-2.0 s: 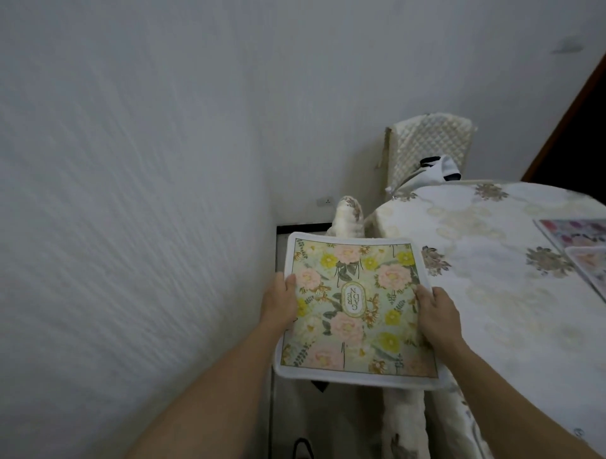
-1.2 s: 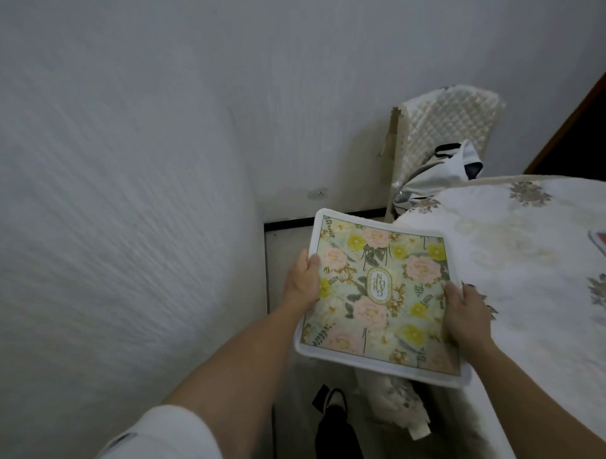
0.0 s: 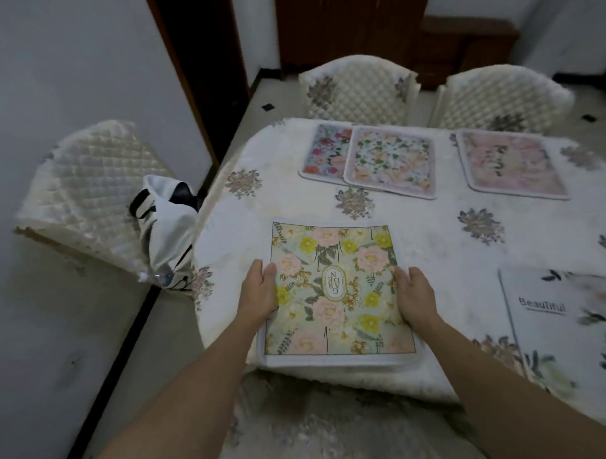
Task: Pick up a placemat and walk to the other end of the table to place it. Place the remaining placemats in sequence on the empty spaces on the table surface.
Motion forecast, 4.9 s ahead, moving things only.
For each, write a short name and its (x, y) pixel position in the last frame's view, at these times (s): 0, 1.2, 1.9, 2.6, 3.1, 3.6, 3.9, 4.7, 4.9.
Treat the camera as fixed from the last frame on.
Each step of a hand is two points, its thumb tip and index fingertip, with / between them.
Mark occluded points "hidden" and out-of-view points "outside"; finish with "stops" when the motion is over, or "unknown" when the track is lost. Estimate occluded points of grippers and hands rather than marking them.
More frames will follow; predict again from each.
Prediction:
yellow-green floral placemat: (334, 284) (348, 298) (347, 300) (344, 299) (344, 299) (344, 299) (344, 299) (344, 299) hidden
left hand: (272, 265)/(268, 282) (297, 279)/(292, 282) (294, 284)/(289, 284) (336, 297)/(334, 273) (328, 298)/(321, 269) (334, 284)/(331, 256) (393, 282)/(393, 248) outside outside
right hand: (399, 268)/(398, 284) (410, 304)/(414, 313) (409, 305)/(413, 303) (343, 296)/(351, 276) (361, 298)/(378, 274) (392, 287)/(402, 261) (429, 285)/(441, 263) outside outside

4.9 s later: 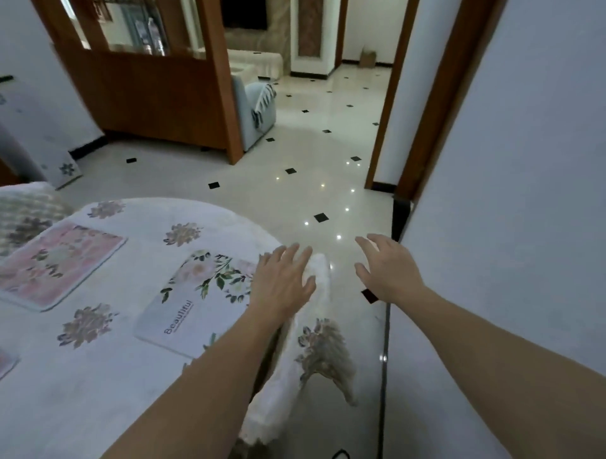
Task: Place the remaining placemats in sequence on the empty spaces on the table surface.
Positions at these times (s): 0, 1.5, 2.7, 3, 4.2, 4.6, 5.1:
left hand: (313, 274)/(307, 248) (384, 143)/(383, 132) (272, 121)/(260, 116) (219, 130)/(206, 126) (50, 116)/(31, 115) outside outside
right hand: (359, 265)/(361, 241) (404, 151)/(407, 142) (287, 122)/(278, 117) (235, 126)/(224, 122) (60, 116)/(46, 114) (0, 135)/outside outside

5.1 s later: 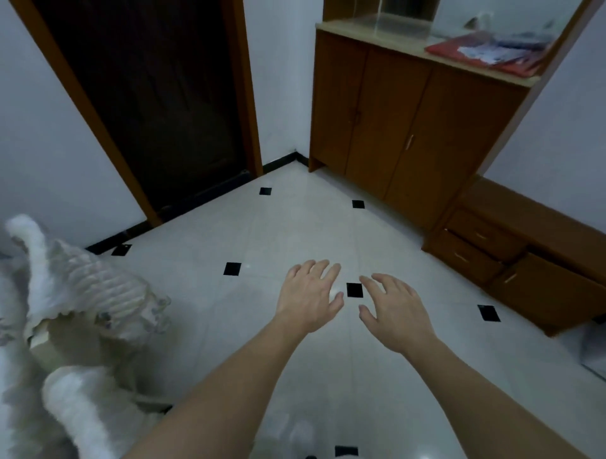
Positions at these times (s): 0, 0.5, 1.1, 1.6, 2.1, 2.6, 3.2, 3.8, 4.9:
left hand: (340, 293)/(334, 266) (287, 204)/(279, 189) (185, 166)/(167, 159) (56, 168)/(34, 170) outside outside outside outside outside
right hand: (361, 306)/(363, 278) (305, 211)/(304, 196) (206, 168)/(196, 159) (84, 162)/(71, 153) outside outside outside outside outside

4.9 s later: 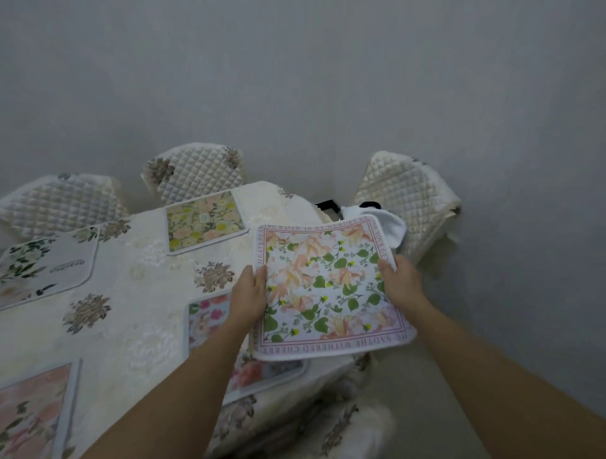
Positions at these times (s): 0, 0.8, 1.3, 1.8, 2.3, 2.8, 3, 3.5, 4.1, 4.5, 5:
pink-bordered placemat with green leaves: (327, 284) (404, 259) (359, 244) (321, 234) (305, 242) (300, 244) stops
left hand: (262, 265)/(262, 280) (351, 247)/(350, 262) (311, 236)/(310, 253) (279, 234)/(281, 245) (266, 245)/(267, 250) (260, 245)/(261, 251) (260, 246)/(258, 251) (277, 241)/(272, 234) (286, 243)/(270, 233) (284, 242)/(266, 236) (272, 272)/(248, 269)
right hand: (383, 259)/(381, 266) (451, 233)/(446, 240) (396, 218)/(395, 225) (349, 213)/(349, 220) (334, 223)/(333, 229) (326, 226)/(330, 236) (326, 225)/(334, 236) (315, 229)/(312, 221) (309, 233)/(313, 217) (316, 220)/(319, 210) (282, 241)/(270, 227)

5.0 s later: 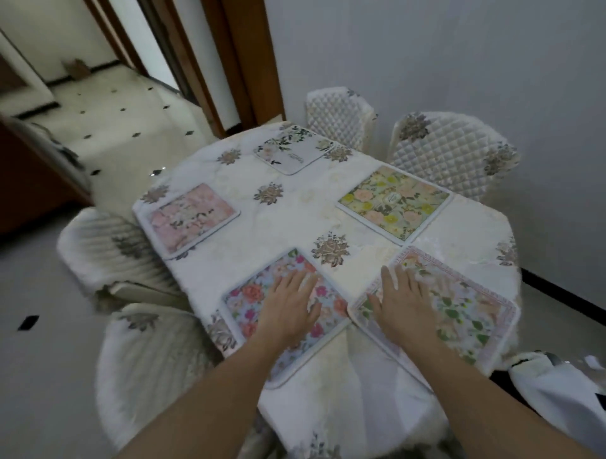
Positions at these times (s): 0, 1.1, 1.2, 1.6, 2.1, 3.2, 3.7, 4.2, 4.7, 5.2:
blue placemat with red and pink roses: (284, 311) (284, 311) (284, 311) (284, 309) (284, 311) (272, 312) (266, 310) (265, 310) (265, 311) (261, 306)
left hand: (319, 302)/(313, 275) (227, 295)/(232, 272) (235, 294)/(241, 272) (257, 284)/(259, 268) (255, 269)/(250, 272) (246, 268)/(241, 275) (242, 269)/(235, 276) (242, 271)/(238, 274) (245, 278)/(236, 276) (261, 303)/(279, 288)
right hand: (371, 292)/(388, 267) (264, 308)/(286, 292) (272, 315)/(295, 302) (302, 342)/(320, 346) (318, 336)/(316, 347) (310, 334)/(310, 344) (304, 333)/(302, 343) (305, 336)/(310, 345) (308, 340)/(315, 346) (266, 305)/(286, 295)

